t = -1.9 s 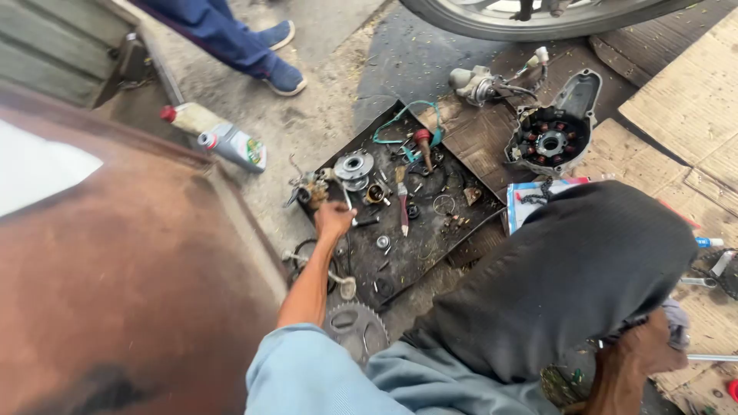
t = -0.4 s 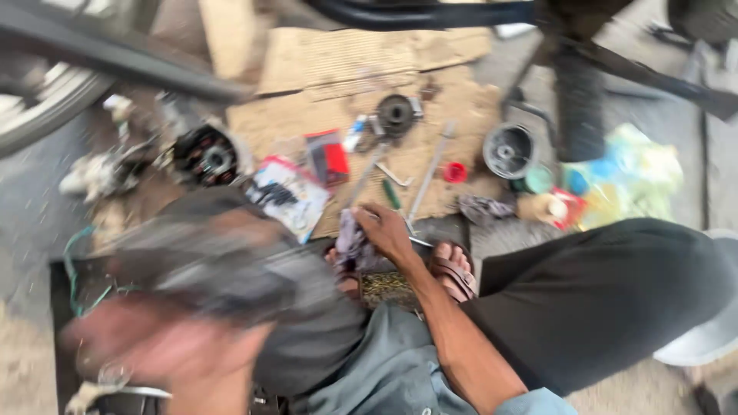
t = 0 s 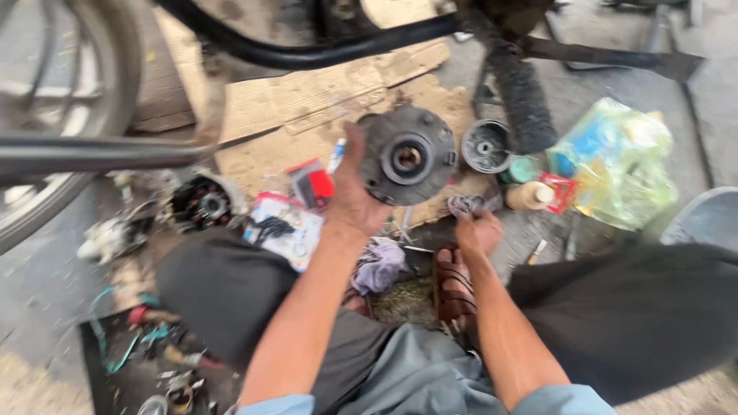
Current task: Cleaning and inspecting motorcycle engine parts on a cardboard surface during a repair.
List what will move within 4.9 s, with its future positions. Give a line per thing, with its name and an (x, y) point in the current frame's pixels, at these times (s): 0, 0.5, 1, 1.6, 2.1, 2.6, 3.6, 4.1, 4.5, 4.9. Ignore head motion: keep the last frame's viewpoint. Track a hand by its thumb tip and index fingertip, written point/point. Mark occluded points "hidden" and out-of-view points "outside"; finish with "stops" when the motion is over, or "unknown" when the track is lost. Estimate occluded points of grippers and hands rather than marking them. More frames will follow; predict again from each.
round grey metal plate with center hole: (406, 156) (392, 178) (396, 193) (384, 184) (364, 170) (367, 164) (371, 167) (374, 169) (375, 171) (374, 175)
small dark grey rag: (468, 206) (434, 175) (421, 150) (418, 166) (414, 166) (428, 188) (451, 224) stops
green-handled screwdriver: (387, 215) (387, 215) (387, 215) (387, 215) (387, 215) (387, 215) (423, 202) (399, 191) (403, 193) (408, 191)
left hand: (347, 126)/(399, 119) (403, 192)/(401, 172) (399, 209)/(398, 189) (373, 164)/(384, 168) (344, 149)/(357, 154) (338, 145)/(357, 147) (390, 205)/(380, 132) (392, 202)/(374, 132) (389, 202)/(376, 135) (384, 202)/(379, 141)
right hand: (463, 216)/(486, 209) (444, 179)/(445, 170) (425, 161)/(421, 155) (423, 167)/(417, 153) (426, 198)/(405, 180) (433, 212)/(440, 215) (437, 204)/(451, 183) (421, 210)/(410, 185) (423, 213)/(411, 190) (423, 214)/(414, 194)

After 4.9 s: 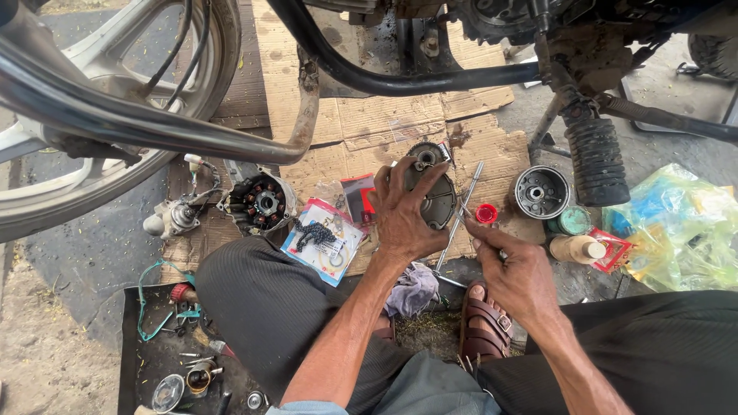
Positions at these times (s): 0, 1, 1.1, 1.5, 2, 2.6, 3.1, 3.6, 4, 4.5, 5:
round grey metal plate with center hole: (435, 199) (461, 217) (459, 223) (446, 225) (435, 248) (420, 242) (442, 246) (455, 260) (444, 251) (419, 228) (419, 215)
green-handled screwdriver: (470, 219) (489, 229) (497, 227) (476, 252) (535, 245) (516, 237) (503, 231) (502, 235) (501, 237) (447, 261) (441, 233)
thin black rubber O-ring: hidden hidden hidden hidden (491, 212) (466, 203) stops
left hand: (439, 226)/(445, 167) (481, 263)/(455, 174) (463, 230)/(450, 173) (457, 223)/(441, 200) (462, 229)/(454, 224) (424, 194)/(415, 204) (444, 213)/(449, 230) (455, 220)/(456, 261) (412, 195)/(444, 236) (400, 188)/(418, 206) (390, 191)/(434, 166)
right hand: (479, 243)/(472, 223) (494, 237)/(487, 226) (500, 234)/(494, 223) (475, 260)/(469, 243) (528, 223)/(526, 204) (520, 222)/(523, 211) (480, 241)/(487, 223) (475, 240)/(474, 233) (488, 241)/(495, 238) (440, 255)/(445, 238) (447, 260)/(443, 234)

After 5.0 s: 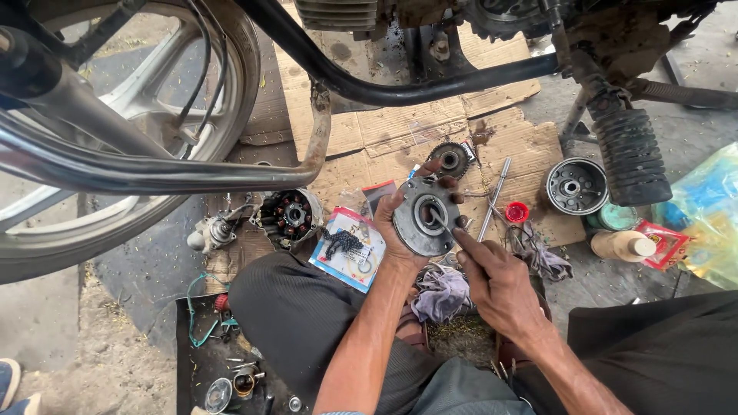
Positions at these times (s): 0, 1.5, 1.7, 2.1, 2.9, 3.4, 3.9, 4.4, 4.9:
round grey metal plate with center hole: (427, 216) (419, 236) (422, 238) (411, 237) (456, 216) (459, 212) (455, 211) (454, 218) (454, 217)
green-handled screwdriver: (451, 232) (439, 246) (441, 247) (438, 248) (476, 262) (478, 253) (475, 259) (467, 249) (468, 261)
left hand: (395, 195)/(438, 165) (402, 192)/(414, 206) (409, 190)/(419, 207) (414, 190)/(416, 210) (433, 184)/(444, 195) (441, 184)/(442, 183) (439, 182)/(439, 182) (445, 185)/(436, 194) (445, 185)/(436, 200)
right hand: (460, 258)/(455, 232) (449, 265)/(443, 244) (455, 272)/(445, 246) (447, 264)/(442, 245) (479, 246)/(470, 239) (485, 243)/(477, 238) (481, 253)/(478, 244) (469, 257)/(466, 269) (473, 252)/(469, 263)

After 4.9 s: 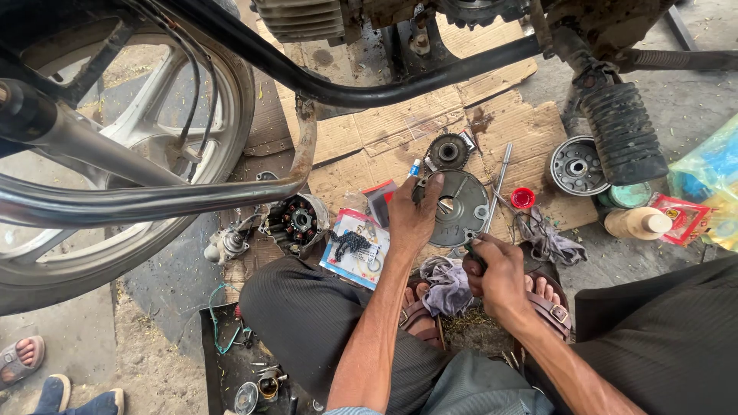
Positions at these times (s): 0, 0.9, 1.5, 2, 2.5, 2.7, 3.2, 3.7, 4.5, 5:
round grey metal plate with center hole: (453, 209) (434, 205) (450, 209) (443, 218) (442, 216) (449, 219) (431, 237) (443, 232) (453, 235) (457, 236)
green-handled screwdriver: (473, 251) (508, 234) (473, 237) (471, 245) (465, 240) (456, 232) hidden hidden (467, 245) (464, 239)
left hand: (440, 177)/(435, 192) (410, 181)/(416, 187) (425, 190)/(437, 184) (419, 202)/(452, 186) (413, 195)/(440, 175) (422, 194)/(444, 181) (439, 203)/(450, 188) (449, 207)/(456, 204) (443, 222)/(441, 223) (447, 226)/(444, 230)
right hand: (477, 242)/(473, 253) (506, 229)/(511, 223) (469, 240)/(478, 233) (468, 247)/(473, 240) (466, 244)/(471, 236) (466, 249)/(461, 230) unknown

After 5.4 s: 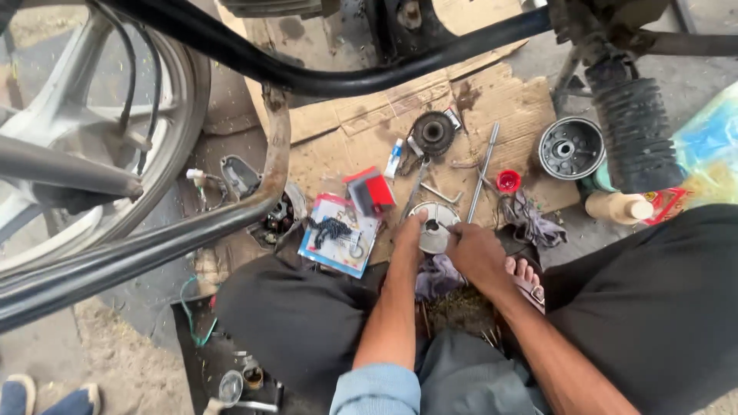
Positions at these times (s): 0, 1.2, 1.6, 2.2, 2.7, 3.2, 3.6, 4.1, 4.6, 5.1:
round grey metal plate with center hole: (434, 227) hidden (487, 225) stops
light purple cloth: (438, 278) hidden hidden (442, 307) (486, 252) (537, 210) (528, 202) (546, 198) (522, 206) (535, 223)
green-handled screwdriver: (447, 229) (515, 220) stops
right hand: (449, 236)/(449, 231) (492, 246)/(503, 236) unknown

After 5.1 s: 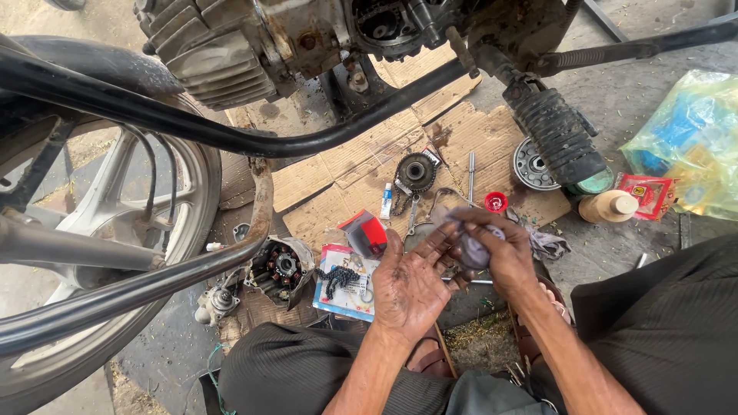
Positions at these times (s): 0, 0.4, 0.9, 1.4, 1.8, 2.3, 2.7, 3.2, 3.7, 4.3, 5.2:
round grey metal plate with center hole: (427, 252) (427, 252) (427, 252) (427, 252) (425, 244) (425, 251) (420, 246) (413, 222) (425, 228) (463, 208) (432, 224)
small dark grey rag: (544, 242) (544, 242) (544, 242) (544, 242) (544, 242) (544, 242) (544, 242) (493, 240) (404, 254) (458, 230) (439, 241)
light purple cloth: (475, 242) (470, 243) (470, 238) (464, 266) (452, 277) (448, 309) stops
left hand: (385, 232)/(452, 229) (386, 235)/(453, 232) (383, 231)/(452, 230) (363, 311)/(424, 256) (430, 267)/(422, 237) (420, 254)/(390, 225) (420, 243)/(396, 219) (386, 218)/(388, 192) (385, 209)/(403, 191) (317, 223)/(368, 203) (393, 219)/(418, 205)
right hand: (476, 223)/(463, 213) (453, 240)/(451, 224) (453, 239)/(456, 218) (447, 265)/(446, 260) (426, 326)/(440, 306) (454, 268)/(474, 249) (464, 268)/(473, 263) (527, 241)/(531, 234) (464, 218)/(471, 211) (502, 205)/(510, 199) (486, 214)/(490, 207)

